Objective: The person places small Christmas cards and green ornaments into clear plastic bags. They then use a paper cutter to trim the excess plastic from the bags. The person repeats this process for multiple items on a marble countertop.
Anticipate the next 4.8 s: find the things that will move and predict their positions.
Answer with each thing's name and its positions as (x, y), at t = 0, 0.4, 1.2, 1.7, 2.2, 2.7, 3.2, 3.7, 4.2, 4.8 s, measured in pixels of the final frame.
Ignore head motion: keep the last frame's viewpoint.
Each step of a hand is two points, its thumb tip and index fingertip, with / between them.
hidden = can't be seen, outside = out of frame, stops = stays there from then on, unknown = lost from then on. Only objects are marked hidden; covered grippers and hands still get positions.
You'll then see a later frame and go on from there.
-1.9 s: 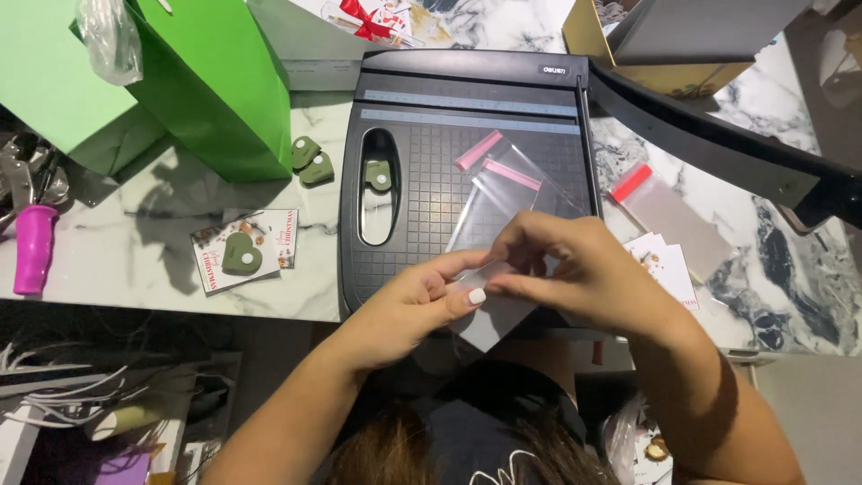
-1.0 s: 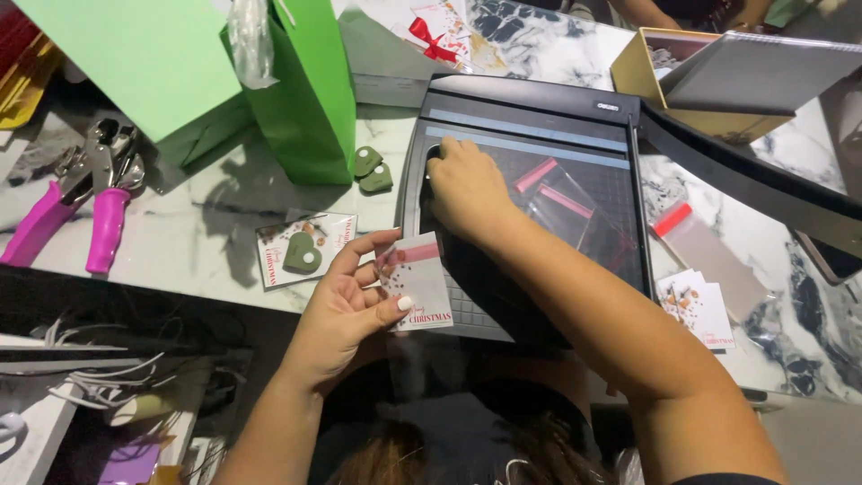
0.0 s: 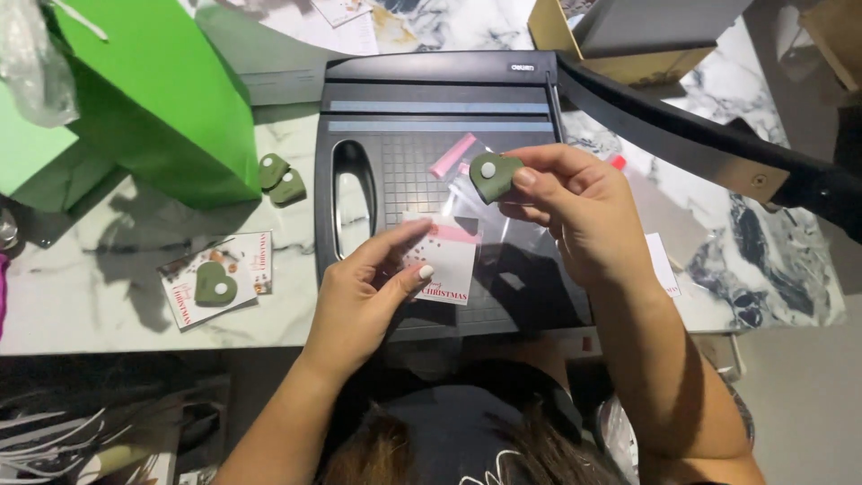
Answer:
green heart-shaped ornament: (494, 176) (500, 198) (457, 236) (473, 240) (472, 246) (475, 250) (482, 248) (485, 245) (477, 256) (468, 282)
small Christmas card: (439, 259) (455, 252) (448, 266) (467, 266) (466, 272) (478, 283) (481, 303) (470, 281) (462, 289) (460, 305)
clear plastic bag with pink strip: (434, 288) (452, 294) (438, 308) (447, 308) (459, 316) (472, 316) (470, 324) (463, 311) (456, 320) (460, 321)
left hand: (432, 266)/(425, 216) (441, 270)/(443, 252) (435, 264)/(427, 248) (448, 269)/(430, 251) (456, 285)/(456, 263) (473, 289)/(475, 274) (501, 281)/(492, 278) (481, 256)/(472, 255) (476, 241)/(466, 238) (470, 239)/(466, 237)
right hand: (517, 169)/(509, 152) (526, 185)/(525, 178) (476, 227)/(483, 223) (493, 236)/(502, 236) (493, 241)/(502, 240) (493, 244)/(503, 243) (491, 247)/(503, 247) (499, 246)/(510, 244) (494, 270)/(487, 226) (476, 292)/(476, 251)

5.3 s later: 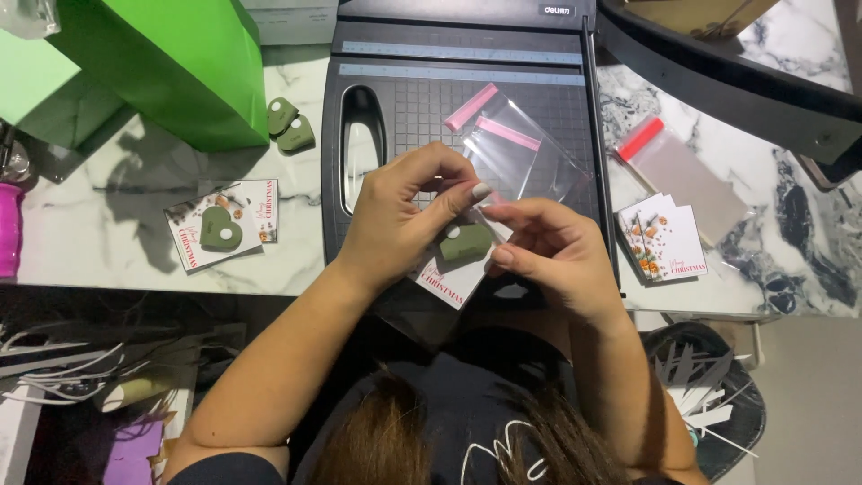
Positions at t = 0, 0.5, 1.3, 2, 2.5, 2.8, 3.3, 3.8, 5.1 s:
green heart-shaped ornament: (465, 244) (474, 252) (532, 192) (541, 216) (528, 213) (520, 221) (528, 266) (495, 256) (475, 245)
small Christmas card: (455, 267) (452, 278) (493, 197) (509, 213) (500, 214) (492, 220) (508, 245) (480, 226) (461, 211)
clear plastic bag with pink strip: (447, 273) (457, 270) (519, 192) (529, 213) (519, 212) (511, 219) (530, 258) (493, 248) (480, 244)
left hand: (485, 182)/(477, 185) (520, 181)/(509, 181) (482, 210)/(457, 172) (487, 229)/(472, 188) (488, 239)/(450, 153) (485, 240)/(447, 160) (493, 255)/(469, 169) (414, 195)/(418, 140) (384, 200)/(444, 162)
right hand: (492, 256)/(496, 212) (490, 277)/(494, 233) (538, 229)/(569, 177) (560, 256)/(578, 218) (550, 242)/(562, 214) (551, 262)/(554, 221) (547, 278)/(536, 219) (499, 275)/(501, 252) (480, 262)/(488, 254)

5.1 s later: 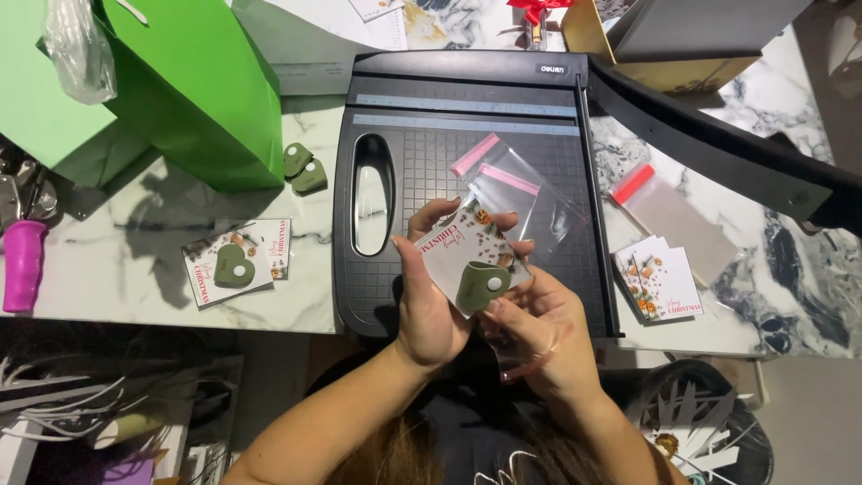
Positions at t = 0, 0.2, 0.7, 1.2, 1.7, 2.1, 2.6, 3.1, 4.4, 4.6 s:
green heart-shaped ornament: (482, 287) (481, 283) (486, 278) (482, 278) (485, 264) (475, 273) hidden hidden hidden hidden
small Christmas card: (469, 255) (468, 252) (467, 243) (469, 246) (473, 251) (473, 263) (504, 320) (511, 332) (467, 333) (479, 326)
clear plastic bag with pink strip: (486, 286) (484, 281) (487, 277) (491, 282) (489, 286) (483, 311) (519, 277) (522, 300) (467, 330) (479, 323)
left hand: (398, 245)/(454, 210) (399, 245)/(452, 201) (464, 245)/(464, 197) (455, 244)/(457, 210) (476, 259)/(467, 214) (475, 260)/(476, 215) (498, 280)/(507, 220) (503, 318)/(519, 247) (449, 250)/(501, 235) (449, 245)/(495, 226)
right hand: (486, 303)/(493, 294) (484, 301)/(484, 305) (492, 294)/(495, 294) (485, 301)/(482, 289) (480, 290)/(480, 273) (523, 319)/(524, 283) (557, 270)/(600, 246) (532, 228)/(540, 240) (499, 293)/(484, 301) (496, 297)/(499, 291)

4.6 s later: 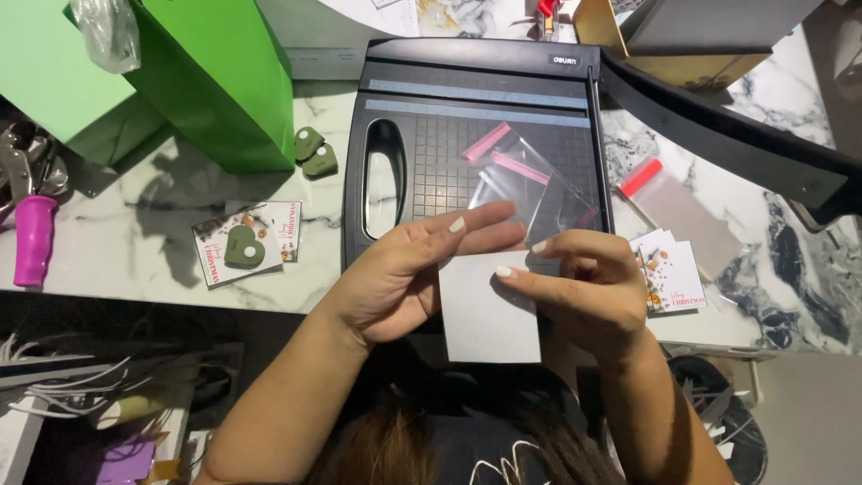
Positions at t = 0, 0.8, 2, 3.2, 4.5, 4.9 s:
green heart-shaped ornament: hidden hidden (468, 257) hidden (215, 228) (215, 228)
small Christmas card: (489, 307) (503, 250) (481, 248) (273, 211) (218, 232) (218, 232)
clear plastic bag with pink strip: (489, 304) (503, 250) (481, 248) (273, 211) (218, 232) (218, 232)
clear plastic bag with pink strip: (504, 193) (504, 193) (504, 193) (504, 193) (466, 195) (493, 244)
small Christmas card: (673, 278) (673, 278) (673, 278) (673, 278) (686, 266) (583, 260)
left hand: (462, 226)/(506, 211) (468, 230)/(512, 215) (470, 256)/(481, 221) (286, 221)/(256, 187) (456, 199)/(464, 199) (493, 237)/(483, 219)
right hand: (506, 280)/(511, 272) (527, 261)/(528, 232) (496, 260)/(507, 286) (767, 362)/(776, 356) (708, 248)/(729, 234) (618, 257)/(630, 247)

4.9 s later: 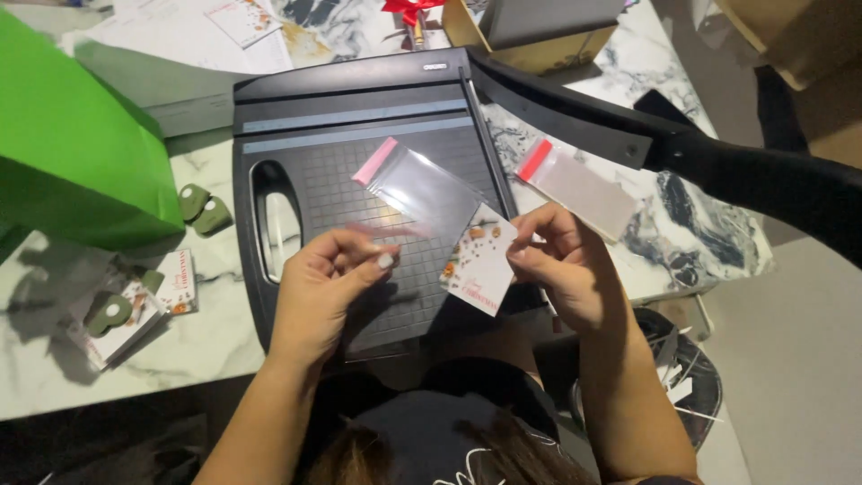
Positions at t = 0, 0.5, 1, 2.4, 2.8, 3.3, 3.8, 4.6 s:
clear plastic bag with pink strip: (377, 269) (364, 272) (362, 293) (366, 332) (338, 360) (273, 382) (256, 380) (380, 340)
small Christmas card: (482, 259) (454, 161) (425, 180) (423, 254) (362, 313) (291, 344) (283, 342) (367, 293)
green heart-shaped ornament: (193, 201) (193, 201) (193, 201) (193, 201) (193, 201) (193, 201) (179, 177) (372, 194)
left hand: (390, 257)/(379, 242) (374, 249)/(375, 249) (381, 252)/(379, 253) (401, 271)/(400, 250) (296, 268)/(373, 254) (263, 348)/(248, 290) (253, 355)/(240, 305) (344, 311)/(332, 307)
right hand: (513, 248)/(523, 235) (483, 176)/(503, 154) (498, 207)/(469, 162) (429, 242)/(381, 202) (363, 282)/(344, 252) (186, 196)/(189, 180) (177, 158)/(181, 171) (392, 198)/(384, 162)

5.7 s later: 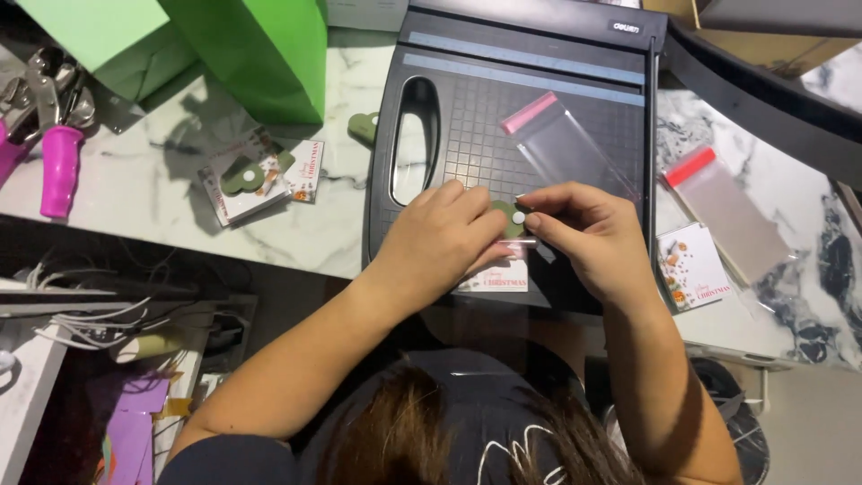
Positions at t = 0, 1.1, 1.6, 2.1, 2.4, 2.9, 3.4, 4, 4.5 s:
clear plastic bag with pink strip: (493, 296) (485, 292) (494, 264) (503, 274) (498, 273) (505, 274) (499, 270) (500, 275) (520, 243)
small Christmas card: (496, 265) (493, 259) (512, 241) (514, 252) (507, 257) (512, 261) (503, 250) (499, 282) (511, 248)
green heart-shaped ornament: (508, 220) (514, 223) (527, 206) (531, 220) (528, 228) (521, 236) (508, 230) (511, 255) (519, 233)
left hand: (516, 248)/(495, 227) (508, 246)/(492, 228) (539, 199)/(522, 194) (543, 195)/(527, 191) (543, 183)/(529, 187) (543, 183)/(526, 190) (535, 176)/(519, 185) (571, 178)/(549, 181) (591, 183)/(567, 188)
right hand: (524, 218)/(526, 197) (528, 227)/(528, 208) (532, 232)/(538, 177) (532, 229)/(532, 185) (536, 238)/(541, 195) (527, 251)/(536, 215) (522, 249)/(528, 194) (528, 273)/(527, 237) (532, 266)/(543, 228)

